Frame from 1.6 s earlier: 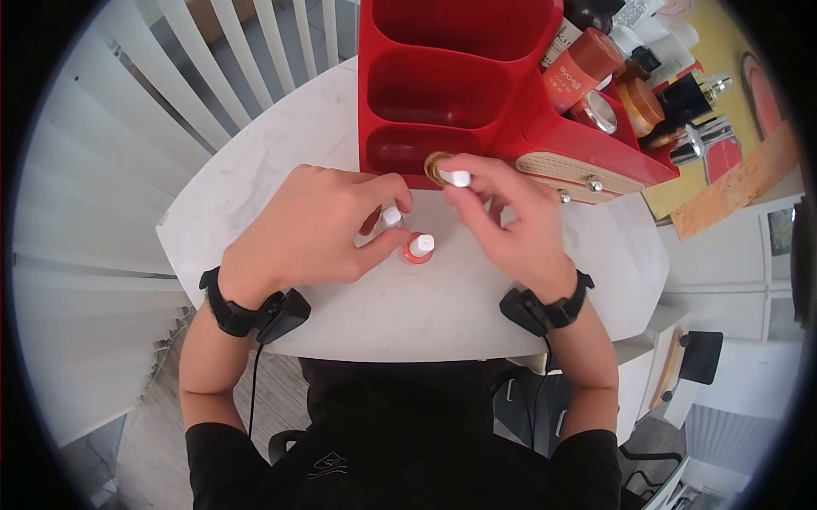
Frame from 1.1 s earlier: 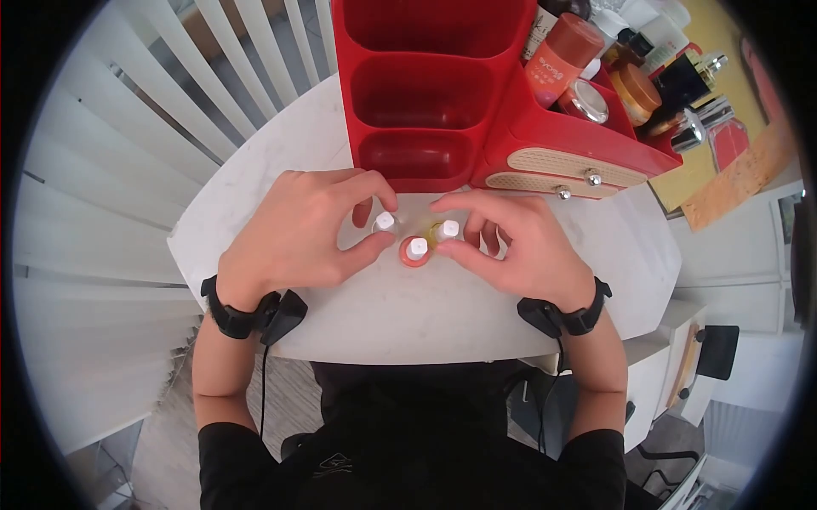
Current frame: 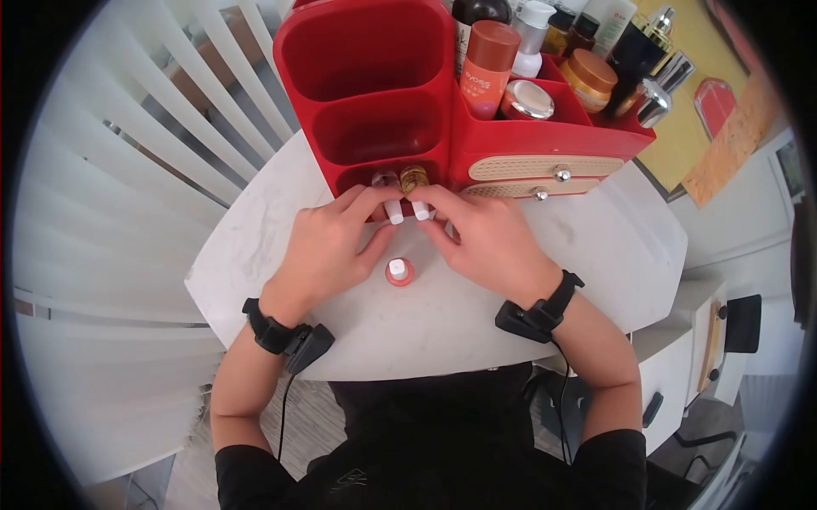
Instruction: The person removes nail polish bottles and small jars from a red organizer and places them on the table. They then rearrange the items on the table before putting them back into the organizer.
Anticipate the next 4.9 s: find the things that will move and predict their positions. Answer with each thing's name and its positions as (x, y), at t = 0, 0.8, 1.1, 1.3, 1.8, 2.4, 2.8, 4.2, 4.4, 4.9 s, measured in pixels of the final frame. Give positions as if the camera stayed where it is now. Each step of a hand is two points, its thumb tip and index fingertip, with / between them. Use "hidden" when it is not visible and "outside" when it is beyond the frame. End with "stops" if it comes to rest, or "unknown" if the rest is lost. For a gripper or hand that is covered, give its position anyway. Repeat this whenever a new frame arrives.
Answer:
yellow nail polish bottle: (415, 187) (418, 186) (419, 185) (422, 184) (423, 183) (423, 184) (427, 205) (403, 260) stops
clear nail polish bottle: (388, 191) (393, 189) (393, 189) (393, 189) (393, 189) (393, 189) (393, 189) (426, 231) (426, 232) (419, 198)
coral nail polish bottle: (400, 272) (378, 236) (361, 189) (368, 198) (368, 192) (370, 195) (368, 193) (361, 193) (366, 227) (371, 243)
left hand: (385, 228)/(397, 195) (371, 245)/(378, 229) (356, 204)/(358, 180) (361, 220)/(373, 191) (366, 232)/(373, 202) (370, 237)/(380, 205) (369, 239)/(379, 208) (352, 206)/(354, 187) (364, 226)/(366, 213) (368, 254)/(373, 242)
right hand: (431, 222)/(421, 197) (444, 227)/(424, 194) (441, 228)/(423, 196) (441, 228)/(423, 195) (437, 229)/(418, 198) (438, 225)/(419, 200) (435, 221)/(424, 198) (426, 239)/(421, 221) (426, 243)/(419, 223) (430, 219)/(417, 192)

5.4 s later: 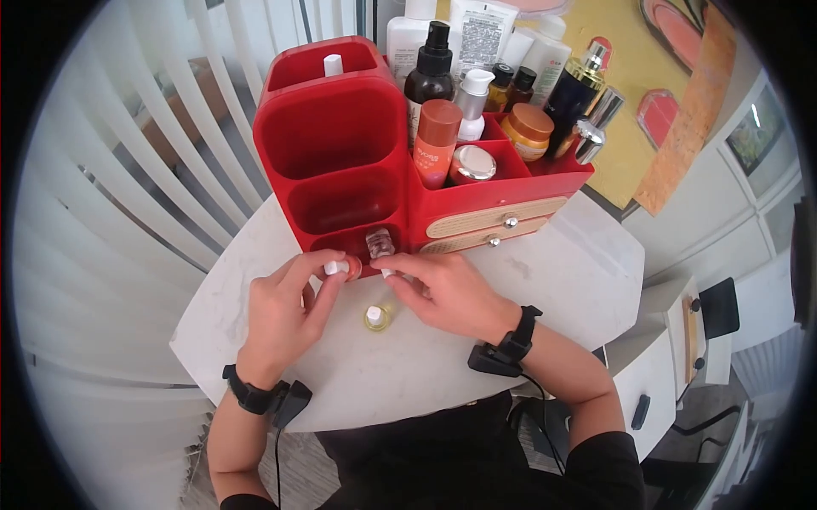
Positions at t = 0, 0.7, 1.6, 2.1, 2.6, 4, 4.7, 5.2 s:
yellow nail polish bottle: (377, 317) (377, 317) (375, 317) (328, 257) (333, 257) (335, 257) (337, 265) (352, 300)
clear nail polish bottle: (380, 249) (381, 250) (380, 248) (381, 247) (383, 247) (381, 327) stops
coral nail polish bottle: (345, 266) (355, 256) (358, 255) (358, 255) (358, 255) (358, 255) (392, 262) (399, 296)
left hand: (338, 278)/(338, 262) (356, 290)/(357, 265) (366, 332)/(377, 309) (324, 275)/(322, 254) (343, 298)/(342, 273) (333, 298)/(342, 271) (335, 282)/(339, 258) (348, 302)/(352, 283)
right hand: (394, 280)/(378, 262) (396, 283)/(381, 265) (394, 284)/(378, 263) (397, 282)/(386, 261) (397, 286)/(381, 262) (384, 286)/(362, 281) (389, 281)/(381, 253) (393, 303)/(389, 288)

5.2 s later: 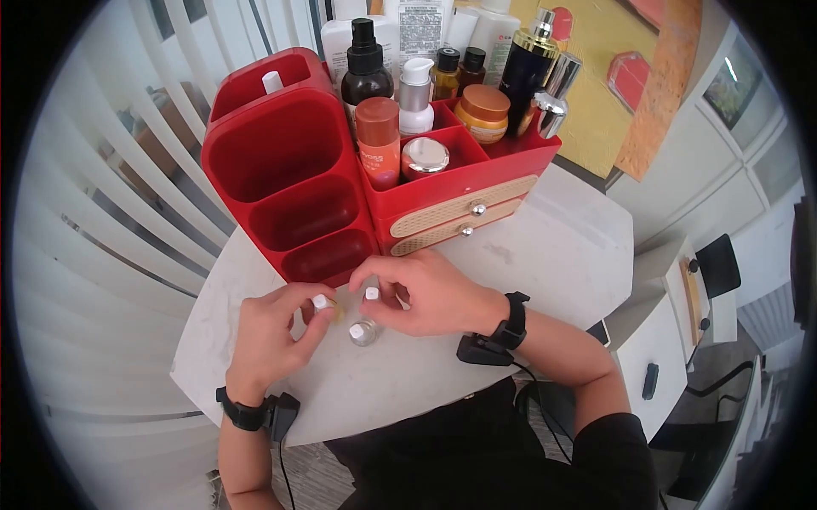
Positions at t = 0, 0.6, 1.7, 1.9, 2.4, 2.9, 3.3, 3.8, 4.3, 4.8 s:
yellow nail polish bottle: (328, 309) (328, 307) (328, 260) (328, 260) (328, 260) (328, 260) (328, 260) (328, 260) (328, 260) (343, 257)
clear nail polish bottle: (363, 333) (363, 333) (363, 333) (360, 329) (298, 271) (306, 268) stops
coral nail polish bottle: (373, 298) (351, 257) (354, 253) (353, 252) (354, 253) (354, 253) (353, 253) (365, 279) (361, 318) (361, 318)
left hand: (325, 311)/(325, 292) (323, 312)/(327, 298) (324, 321)/(341, 293) (347, 342)/(362, 317) (294, 284)/(295, 256) (316, 301)/(318, 277) (322, 297)/(316, 280) (316, 300)/(314, 283) (319, 301)/(317, 282) (320, 306)/(317, 280)
right hand: (368, 307)/(363, 292) (369, 281)/(354, 258) (369, 292)/(356, 270) stops

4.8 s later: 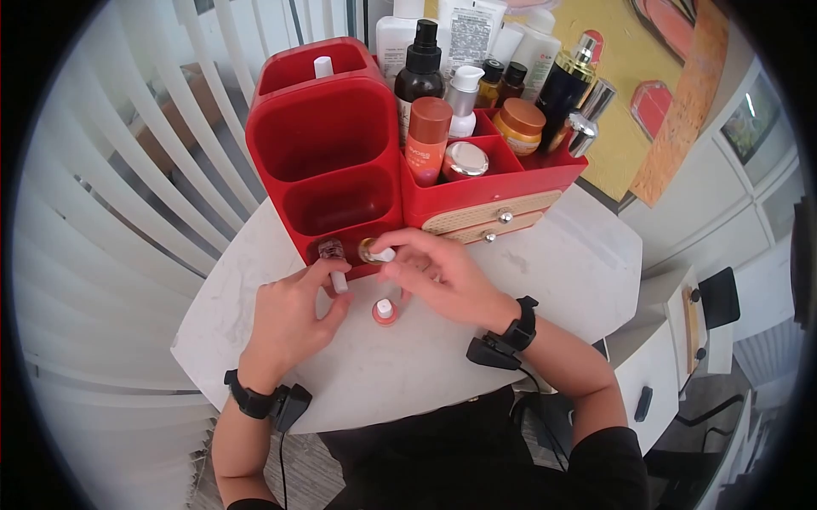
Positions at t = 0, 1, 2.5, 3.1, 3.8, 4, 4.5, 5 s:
yellow nail polish bottle: (373, 251) (404, 282) (376, 246) (377, 246) (379, 245) (379, 247) (380, 311) (380, 313)
clear nail polish bottle: (333, 260) (355, 305) (354, 253) stops
coral nail polish bottle: (386, 311) (386, 311) (386, 311) (340, 279) (332, 260) stops
left hand: (343, 297)/(343, 271) (361, 313)/(361, 296) (361, 311)/(364, 287) (341, 292)/(342, 273) (343, 289)/(340, 270) (342, 291)/(340, 272) (343, 293)/(341, 277) (335, 296)/(342, 269)
right hand: (386, 272)/(375, 252) (398, 293)/(392, 286) (381, 286)/(374, 264) (382, 282)/(377, 268) (385, 290)/(371, 259) (392, 292)/(371, 263) (389, 322)/(368, 311) (388, 285)/(352, 271)

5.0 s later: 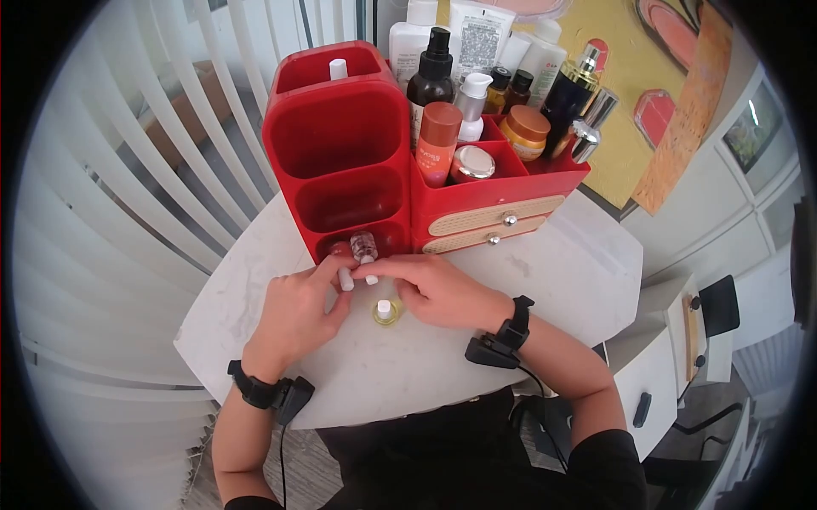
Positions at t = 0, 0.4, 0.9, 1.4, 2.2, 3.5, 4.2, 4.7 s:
yellow nail polish bottle: (386, 311) (386, 311) (385, 311) (402, 343) (369, 289) (357, 283) stops
clear nail polish bottle: (365, 252) (403, 277) (407, 279) (407, 279) (399, 284) (380, 295) stops
coral nail polish bottle: (341, 258) (347, 278) (358, 307) (379, 336) (348, 302) (357, 308) stops
milky white nail polish bottle: (338, 70) (338, 70) (338, 70) (338, 70) (338, 70) (338, 70) (339, 50) (317, 294)
left hand: (342, 293)/(350, 267) (345, 279)/(348, 266) (366, 324)/(362, 304) (405, 352)/(399, 326) (371, 310)/(362, 283) (287, 161)/(283, 136) (327, 23)/(300, 26) (308, 292)/(297, 285)
right hand: (394, 284)/(359, 269) (400, 277)/(396, 267) (392, 313)/(379, 294) (396, 325)/(410, 315) (400, 304)/(400, 271) (397, 320)/(368, 261) (401, 317)/(370, 269) (396, 319)/(371, 270)

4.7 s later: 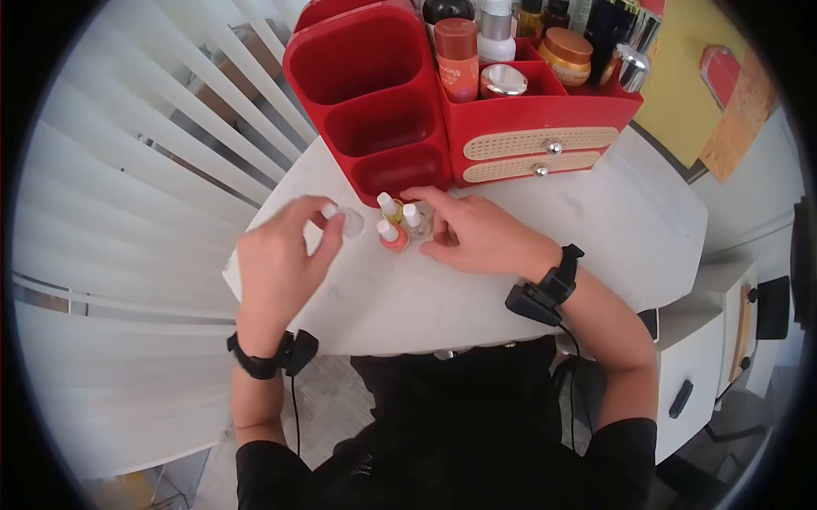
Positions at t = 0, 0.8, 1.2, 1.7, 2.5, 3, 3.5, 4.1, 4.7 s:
milky white nail polish bottle: (343, 221) (368, 224) stops
white and silver pump bottle: (495, 28) (495, 28) (501, 25) (484, 162) (393, 269) (368, 260) stops
orange cylindrical bottle: (457, 60) (457, 60) (457, 60) (457, 60) (457, 60) (457, 60) (476, 46) (413, 260) (413, 256)
left hand: (333, 218)/(322, 211) (325, 188)/(336, 181) (481, 313)/(481, 306) (515, 366)/(501, 356) (513, 385)/(500, 373) (512, 391)/(499, 378) stops
right hand: (431, 251)/(407, 198) (535, 36)/outside (497, 31)/(523, 13) (477, 197)/(476, 129) (407, 291)/(387, 249) (401, 273)/(399, 204) (452, 51)/(487, 14) (409, 284)/(404, 243) outside

